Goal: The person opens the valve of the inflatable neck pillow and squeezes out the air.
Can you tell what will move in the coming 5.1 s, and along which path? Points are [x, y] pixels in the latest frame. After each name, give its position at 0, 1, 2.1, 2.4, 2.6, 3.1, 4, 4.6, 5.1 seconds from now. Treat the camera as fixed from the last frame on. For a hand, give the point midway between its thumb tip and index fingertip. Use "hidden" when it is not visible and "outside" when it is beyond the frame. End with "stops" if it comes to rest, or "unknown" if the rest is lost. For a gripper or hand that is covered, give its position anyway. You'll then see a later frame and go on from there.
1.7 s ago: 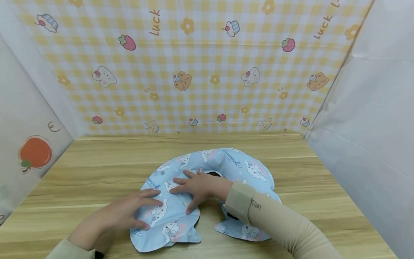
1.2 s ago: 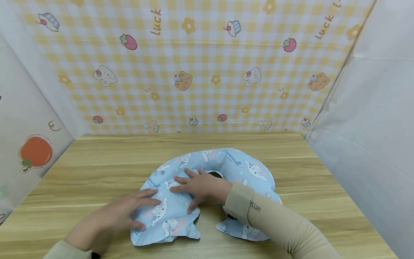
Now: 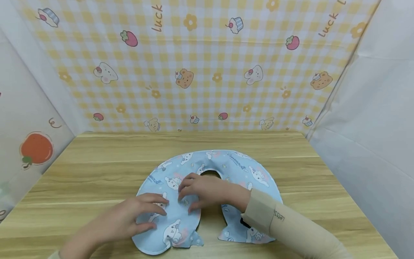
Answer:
left hand: [158, 225] [159, 240] [156, 238] [157, 235] [157, 233] [158, 228] [151, 215] [154, 176] [161, 174]
right hand: [180, 208] [183, 220] [181, 212] [184, 208] [184, 208] [180, 202] [183, 201] [221, 185] [242, 193]

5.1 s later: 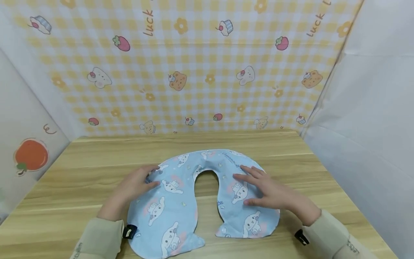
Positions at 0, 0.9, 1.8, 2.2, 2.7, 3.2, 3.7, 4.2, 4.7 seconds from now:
right hand: [236, 192] [229, 204] [229, 204] [242, 180] [248, 184] [242, 194] [241, 196] [240, 197] [239, 200]

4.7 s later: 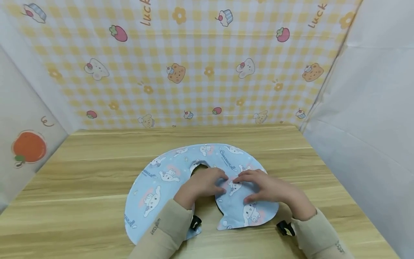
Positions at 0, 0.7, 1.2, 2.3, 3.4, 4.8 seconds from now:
left hand: [224, 187] [219, 179] [229, 169] [227, 177] [224, 173] [220, 170]
right hand: [237, 193] [236, 195] [233, 195] [237, 187] [236, 185] [234, 184]

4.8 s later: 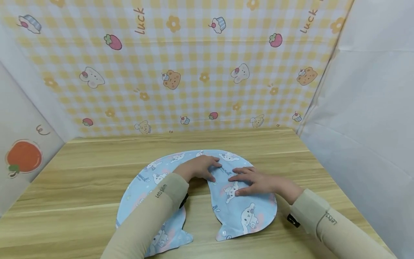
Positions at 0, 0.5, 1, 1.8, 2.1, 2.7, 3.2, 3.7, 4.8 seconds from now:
light blue inflatable neck pillow: [196, 154] [195, 153] [194, 153] [194, 154] [193, 154] [201, 165] [193, 156] [192, 156] [194, 160]
left hand: [217, 174] [215, 173] [214, 172] [222, 171] [218, 170] [207, 167] [218, 179] [217, 180] [214, 170]
right hand: [231, 189] [231, 181] [227, 177] [236, 175] [236, 174] [237, 173] [229, 183] [225, 184] [225, 173]

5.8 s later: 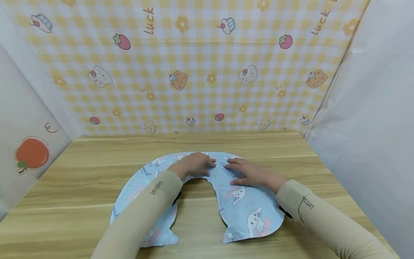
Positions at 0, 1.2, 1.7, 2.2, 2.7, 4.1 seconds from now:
left hand: [210, 172] [203, 172] [197, 174] [194, 172] [197, 171] [192, 167]

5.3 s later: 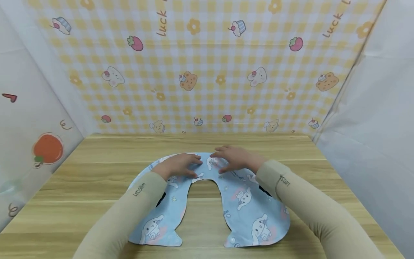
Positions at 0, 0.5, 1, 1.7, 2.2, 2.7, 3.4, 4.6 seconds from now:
light blue inflatable neck pillow: [206, 167] [204, 167] [203, 167] [202, 167] [201, 167] [199, 167] stops
left hand: [197, 171] [195, 173] [189, 175] [191, 171] [187, 173] [182, 174] [176, 174] [178, 170]
right hand: [212, 166] [209, 173] [213, 173] [203, 172] [203, 172] [203, 172] [203, 172] [192, 170]

